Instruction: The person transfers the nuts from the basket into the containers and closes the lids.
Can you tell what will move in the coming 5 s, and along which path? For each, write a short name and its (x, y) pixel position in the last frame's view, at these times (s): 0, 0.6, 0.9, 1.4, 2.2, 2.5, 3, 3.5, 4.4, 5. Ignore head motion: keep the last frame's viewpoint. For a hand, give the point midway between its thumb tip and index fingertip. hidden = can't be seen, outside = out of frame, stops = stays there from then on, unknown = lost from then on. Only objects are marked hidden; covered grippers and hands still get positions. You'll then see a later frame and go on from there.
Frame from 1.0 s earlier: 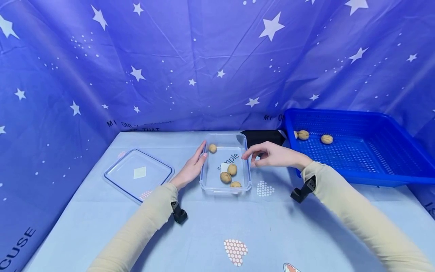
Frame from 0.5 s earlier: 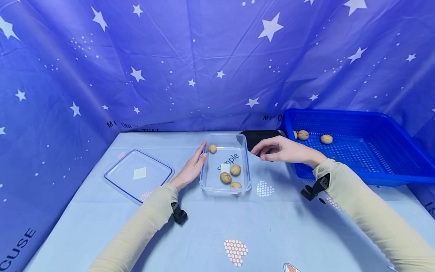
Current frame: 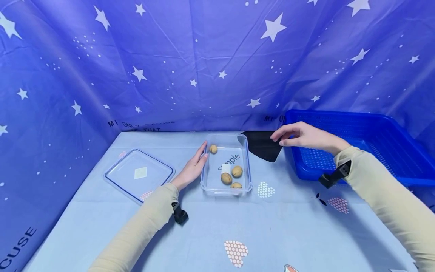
walnut: (327, 140) (327, 140) (327, 140) (327, 140) (327, 140) (327, 140) (327, 139) (322, 147) (321, 136) (312, 131)
right hand: (279, 142) (294, 132) (302, 128) (315, 124) (324, 129) (330, 133) (330, 139) (328, 148) (325, 134) (315, 129)

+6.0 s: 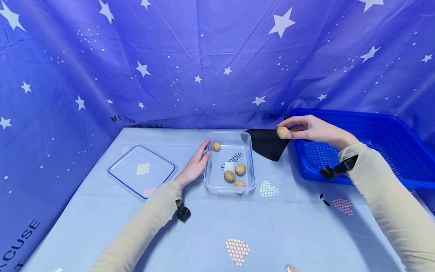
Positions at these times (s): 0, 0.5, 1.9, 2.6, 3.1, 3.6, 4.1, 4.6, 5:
walnut: (283, 132) (268, 142) (220, 182) stops
right hand: (286, 131) (270, 141) (236, 163) (247, 157) (258, 141) (272, 131) (288, 123) (300, 120) (308, 122)

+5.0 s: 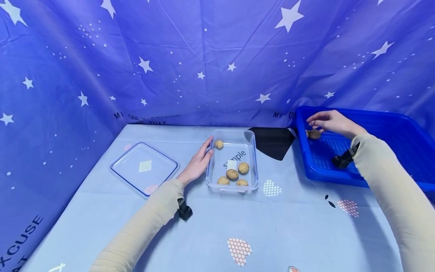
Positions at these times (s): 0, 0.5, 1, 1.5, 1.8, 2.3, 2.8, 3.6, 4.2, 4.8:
walnut: (315, 134) (315, 134) (314, 135) (317, 138) (318, 138) (319, 128) (317, 122) (290, 123) (258, 141) (246, 152)
right hand: (314, 121) (318, 126) (317, 131) (318, 138) (317, 138) (320, 125) (318, 119) (290, 121) (258, 141) (247, 148)

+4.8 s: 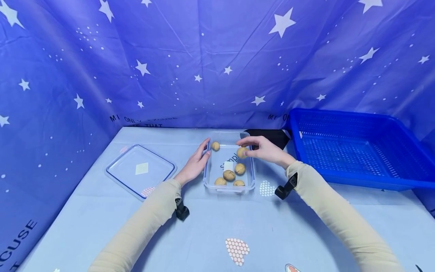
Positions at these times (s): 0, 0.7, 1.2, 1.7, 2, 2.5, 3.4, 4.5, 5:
walnut: (242, 153) (240, 162) stops
right hand: (244, 149) (257, 144) (272, 138) (280, 130) (288, 126) (300, 121) (306, 128) (304, 136) (307, 128)

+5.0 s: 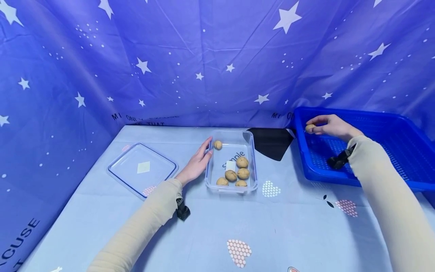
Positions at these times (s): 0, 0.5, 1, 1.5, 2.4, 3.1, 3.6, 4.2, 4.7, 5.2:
walnut: (310, 129) (310, 121) (297, 121) (280, 129) (222, 161) stops
left hand: (214, 144) (214, 144) (214, 144) (215, 143) (215, 143) (184, 141) (136, 138) (133, 150) (122, 159) (118, 156)
right hand: (312, 127) (312, 118) (299, 117) (282, 127) (241, 151) (234, 158) (224, 163) (222, 165) (209, 166) (183, 160)

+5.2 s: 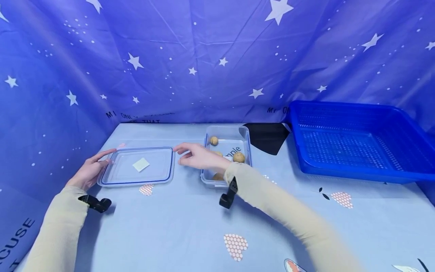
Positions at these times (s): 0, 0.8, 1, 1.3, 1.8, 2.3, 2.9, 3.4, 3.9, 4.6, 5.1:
clear plastic lid with blue rim: (137, 166) (137, 164) (142, 162) (153, 153) (174, 138) (199, 139) (215, 150) (221, 151) (227, 152) stops
left hand: (113, 154) (114, 154) (118, 152) (125, 146) (139, 137) (159, 137) (187, 161) (191, 145) (207, 152) (211, 153) (210, 150)
right hand: (178, 157) (172, 154) (172, 148) (183, 138) (211, 125) (238, 137) (250, 139) (254, 131) (256, 125) (243, 125) (247, 127)

